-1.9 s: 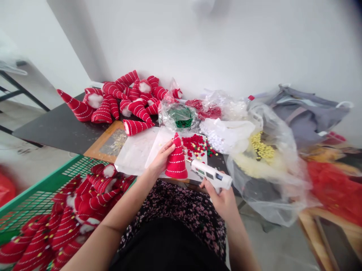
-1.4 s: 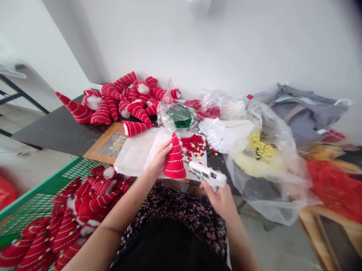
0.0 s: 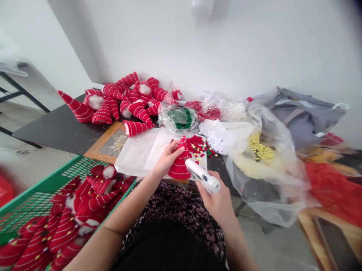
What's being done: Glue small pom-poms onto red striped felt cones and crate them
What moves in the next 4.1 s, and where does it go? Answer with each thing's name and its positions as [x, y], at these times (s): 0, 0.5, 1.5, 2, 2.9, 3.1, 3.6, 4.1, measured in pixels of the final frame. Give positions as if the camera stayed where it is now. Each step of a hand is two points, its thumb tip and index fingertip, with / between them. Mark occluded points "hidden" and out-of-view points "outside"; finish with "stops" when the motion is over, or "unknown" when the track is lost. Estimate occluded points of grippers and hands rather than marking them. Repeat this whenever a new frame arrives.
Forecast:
white hot glue gun: [203, 176] [210, 175] [208, 170] [204, 168] [202, 162] [203, 162] [204, 163] [212, 162]
left hand: [186, 147]/[184, 145] [179, 145]/[179, 143] [177, 147]/[178, 144] [180, 149]/[178, 147] [181, 150]/[178, 148] [181, 150]/[178, 148] [182, 151]/[179, 149] [176, 148]/[174, 146]
right hand: [199, 181]/[200, 177] [204, 180]/[206, 176] [202, 174]/[204, 170] [200, 174]/[202, 169] [198, 167]/[201, 162] [198, 168]/[201, 162] [199, 168]/[200, 163] [206, 167]/[210, 164]

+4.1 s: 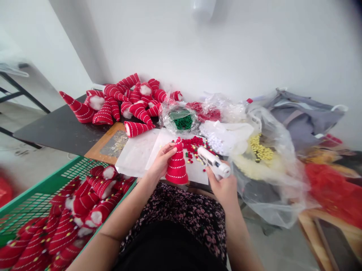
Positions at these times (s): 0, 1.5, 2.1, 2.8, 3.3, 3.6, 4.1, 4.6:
red striped felt cone: [177, 165] [176, 150] [178, 151] [176, 149] [175, 150] [174, 149] [176, 149] [179, 151]
white hot glue gun: [213, 163] [209, 138] stops
left hand: [177, 149]/[175, 147] [177, 136]/[174, 138] [177, 136]/[175, 138] [177, 136]/[173, 139] [174, 136]/[171, 139] [173, 136]/[170, 138] [175, 136]/[172, 138] [178, 136]/[176, 139]
right hand: [207, 168]/[210, 165] [189, 142]/[184, 141] [187, 143]/[182, 144] [183, 153]/[177, 156] [198, 152]/[195, 153] [210, 149]/[206, 150] [211, 156]/[207, 156] [194, 144]/[194, 143]

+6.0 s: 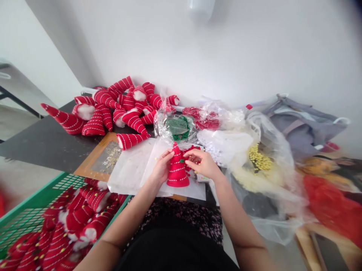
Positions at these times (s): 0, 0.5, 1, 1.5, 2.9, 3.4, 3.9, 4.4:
red striped felt cone: [178, 169] [178, 169] [178, 169] [178, 171] [177, 174] [172, 169] [163, 165] [168, 166]
small green pom-pom: [182, 160] [183, 161] [185, 160] [184, 164] hidden hidden [169, 158] [174, 158]
small green pom-pom: hidden hidden hidden hidden [180, 152] [173, 147] [161, 144] [167, 144]
left hand: [176, 153]/[174, 153] [176, 153]/[173, 153] [176, 153]/[174, 153] [179, 155]/[176, 154] [183, 158]/[180, 158] [175, 153]/[171, 154] [163, 151]/[158, 151] [168, 151]/[163, 151]
right hand: [187, 162]/[183, 160] [185, 164]/[183, 162] [187, 162]/[185, 161] [189, 153]/[184, 149] [186, 153]/[180, 154] [189, 151]/[184, 152] [196, 167]/[192, 169] [195, 158]/[194, 155]

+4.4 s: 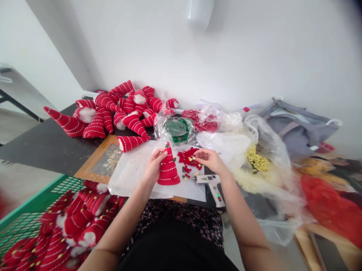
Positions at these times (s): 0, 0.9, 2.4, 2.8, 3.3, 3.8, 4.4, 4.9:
red striped felt cone: [168, 168] [148, 162] [170, 168] [172, 169] [172, 171] [169, 168] stops
small green pom-pom: [174, 160] [151, 152] [174, 159] [176, 159] [175, 160] [173, 160] stops
small green pom-pom: [167, 146] [141, 140] [166, 144] [168, 145] [171, 148] [163, 145] stops
small yellow pom-pom: hidden hidden hidden hidden [174, 156] [166, 153] stops
left hand: [168, 152]/[164, 152] [144, 146]/[140, 147] [167, 151]/[165, 152] [170, 152]/[167, 153] [173, 155]/[170, 155] [166, 152]/[164, 151] stops
right hand: [195, 160]/[194, 157] [200, 154]/[196, 157] [176, 165]/[177, 166] [187, 156]/[187, 156] [178, 156]/[175, 159] [184, 158]/[185, 157] [175, 167]/[175, 169] [175, 166]/[176, 168]

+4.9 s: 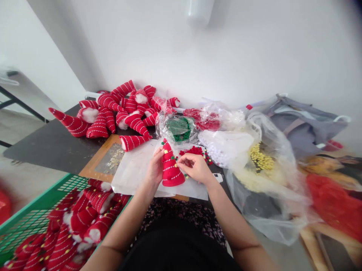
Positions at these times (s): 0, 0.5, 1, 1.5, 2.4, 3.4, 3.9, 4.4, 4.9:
red striped felt cone: [171, 167] [164, 166] [148, 163] [164, 165] [162, 166] [171, 166] [176, 167] stops
small green pom-pom: [173, 158] [166, 156] [149, 152] [155, 154] [165, 157] [175, 158] [181, 158] stops
small green pom-pom: [163, 143] [156, 142] [136, 141] [144, 142] [157, 144] [167, 144] [174, 145] stops
small yellow pom-pom: [166, 151] [158, 151] [140, 148] [147, 149] [159, 151] [169, 152] [176, 152] stops
small white pom-pom: hidden hidden hidden hidden hidden hidden [191, 157] [192, 156] [177, 166]
left hand: [167, 151]/[165, 149] [159, 150]/[157, 148] [139, 146]/[138, 146] [166, 149]/[161, 150] [159, 151]/[156, 150] [169, 151]/[165, 151] [175, 152]/[171, 152] stops
right hand: [177, 165]/[178, 167] [191, 169]/[190, 172] [175, 162]/[172, 165] [167, 167]/[165, 173] [185, 135]/[181, 135] [225, 140]/[222, 140] [185, 160]/[185, 158] [186, 158]/[185, 158] [179, 168]/[173, 170]

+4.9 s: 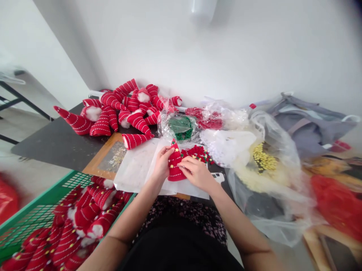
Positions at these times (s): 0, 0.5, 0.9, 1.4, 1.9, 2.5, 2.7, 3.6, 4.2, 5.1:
red striped felt cone: [176, 163] [175, 166] [176, 167] [171, 173] hidden hidden hidden hidden hidden hidden
white hot glue gun: [218, 178] [218, 178] [218, 178] [218, 178] [218, 178] [218, 178] [218, 178] [225, 172] [202, 178] [200, 182]
red striped felt cone: [135, 140] [135, 140] [135, 140] [135, 140] [135, 140] [135, 140] [135, 140] [152, 156] [170, 158] [170, 158]
small green pom-pom: [173, 142] [171, 144] [172, 144] [170, 150] hidden hidden hidden hidden hidden hidden
small yellow pom-pom: [176, 150] [173, 151] [175, 152] [174, 159] hidden hidden hidden hidden hidden hidden
small white pom-pom: [178, 165] [174, 167] [176, 168] [175, 176] hidden hidden hidden hidden hidden hidden
left hand: [176, 149]/[170, 150] [173, 150]/[169, 151] [174, 151]/[169, 151] [172, 156]/[167, 155] [95, 197]/[95, 194] [183, 136]/[188, 134] [189, 146]/[192, 145] [148, 149]/[152, 150] [172, 153]/[170, 150] [171, 151]/[170, 149]
right hand: [181, 167]/[174, 169] [188, 159]/[184, 159] [183, 163]/[182, 166] [184, 158]/[181, 158] [183, 210]/[177, 212] [180, 215]/[175, 219] [188, 179]/[183, 176] [221, 181]/[227, 175] [199, 185]/[194, 191] [197, 189]/[195, 187]

